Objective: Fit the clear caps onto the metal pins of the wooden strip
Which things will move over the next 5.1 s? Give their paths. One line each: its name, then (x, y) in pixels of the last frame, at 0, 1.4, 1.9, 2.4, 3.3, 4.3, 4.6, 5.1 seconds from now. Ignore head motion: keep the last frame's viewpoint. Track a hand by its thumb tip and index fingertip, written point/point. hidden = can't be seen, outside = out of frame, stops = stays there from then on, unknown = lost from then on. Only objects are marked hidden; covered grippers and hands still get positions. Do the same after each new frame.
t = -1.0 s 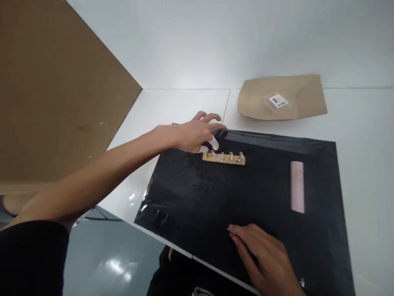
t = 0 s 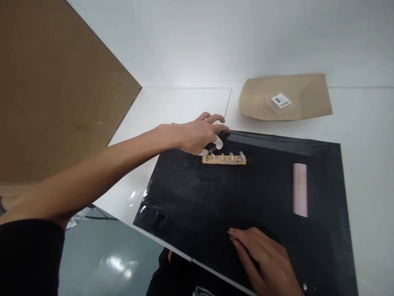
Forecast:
clear plastic cap: (212, 150) (206, 149) (203, 157) stops
left hand: (203, 146)/(215, 151) (202, 150)/(202, 151) (202, 155)/(201, 154) (206, 152)/(203, 152) (205, 154)/(204, 148) (206, 171)/(206, 150) (203, 170)/(205, 147) (203, 164)/(202, 156)

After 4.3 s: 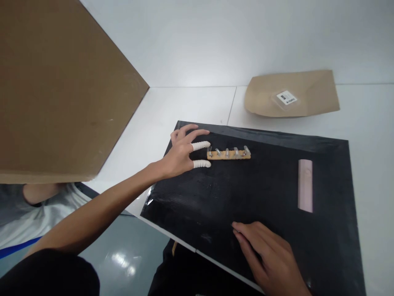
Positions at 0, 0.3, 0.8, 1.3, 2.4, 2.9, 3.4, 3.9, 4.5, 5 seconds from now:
clear plastic cap: (210, 150) (210, 150) (210, 151) (209, 154) (206, 151) (207, 151) hidden hidden (211, 164) (211, 164)
left hand: (211, 166)/(210, 146) (208, 166)/(210, 143) (207, 160)/(207, 152) (208, 159)/(207, 158) (210, 159)/(208, 149) (210, 157)/(207, 149) (211, 157)/(210, 148) (207, 155)/(216, 153) (208, 157)/(213, 151) (205, 169)/(203, 157)

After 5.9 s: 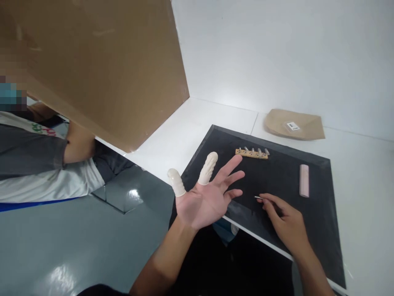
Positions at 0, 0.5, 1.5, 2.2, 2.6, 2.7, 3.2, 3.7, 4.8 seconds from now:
clear plastic cap: (237, 158) (237, 158) (237, 158) (237, 157) (241, 146) (241, 146) (238, 148) stops
left hand: (172, 168)/(214, 148) (163, 174)/(212, 154) (234, 163)/(230, 155) (233, 157)/(234, 161) (240, 152)/(239, 155) (239, 152)/(239, 154) (236, 155)/(238, 153) (234, 152)/(236, 154) (237, 153)/(236, 151)

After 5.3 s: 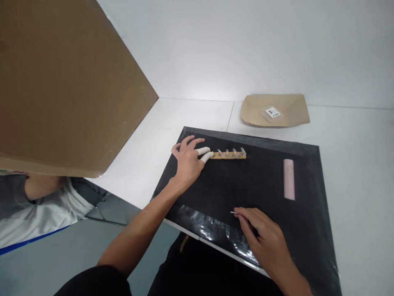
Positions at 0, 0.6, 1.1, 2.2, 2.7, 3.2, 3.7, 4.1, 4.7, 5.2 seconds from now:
left hand: (208, 151)/(209, 151) (214, 155)/(215, 151) (216, 163)/(213, 152) (216, 159)/(214, 151) (217, 160)/(215, 152) (215, 162)/(214, 151) stops

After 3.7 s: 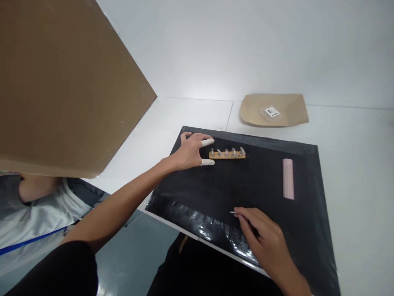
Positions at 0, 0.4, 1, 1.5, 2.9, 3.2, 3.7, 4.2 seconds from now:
left hand: (214, 163)/(214, 146) (214, 162)/(214, 151) (214, 161)/(213, 149) (215, 164)/(216, 147) (215, 162)/(213, 147) (215, 163)/(214, 145) (209, 178)/(187, 137) (124, 191)/(166, 161)

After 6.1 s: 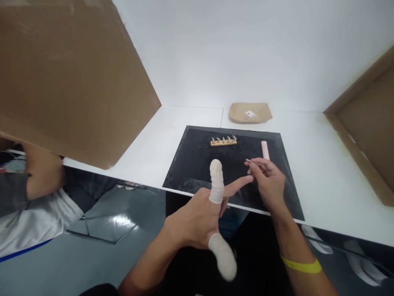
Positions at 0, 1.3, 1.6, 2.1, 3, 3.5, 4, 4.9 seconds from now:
small thin stick: (249, 161) (242, 144) (242, 146) (245, 152) (246, 151) (249, 151) (249, 151) (241, 155)
left hand: (244, 250)/(239, 175) (204, 133)/(195, 129) (205, 133)/(196, 127) (210, 134)/(202, 124) (202, 139)/(202, 136) (214, 150)/(209, 137) (220, 147)/(220, 138) (221, 145)/(220, 144)
right hand: (249, 162)/(249, 161) (242, 134)/(243, 146) (241, 136)/(242, 147) (247, 147)/(240, 151) (248, 145)/(242, 155) (251, 143)/(245, 156) (253, 143)/(251, 159) (243, 147)/(240, 163)

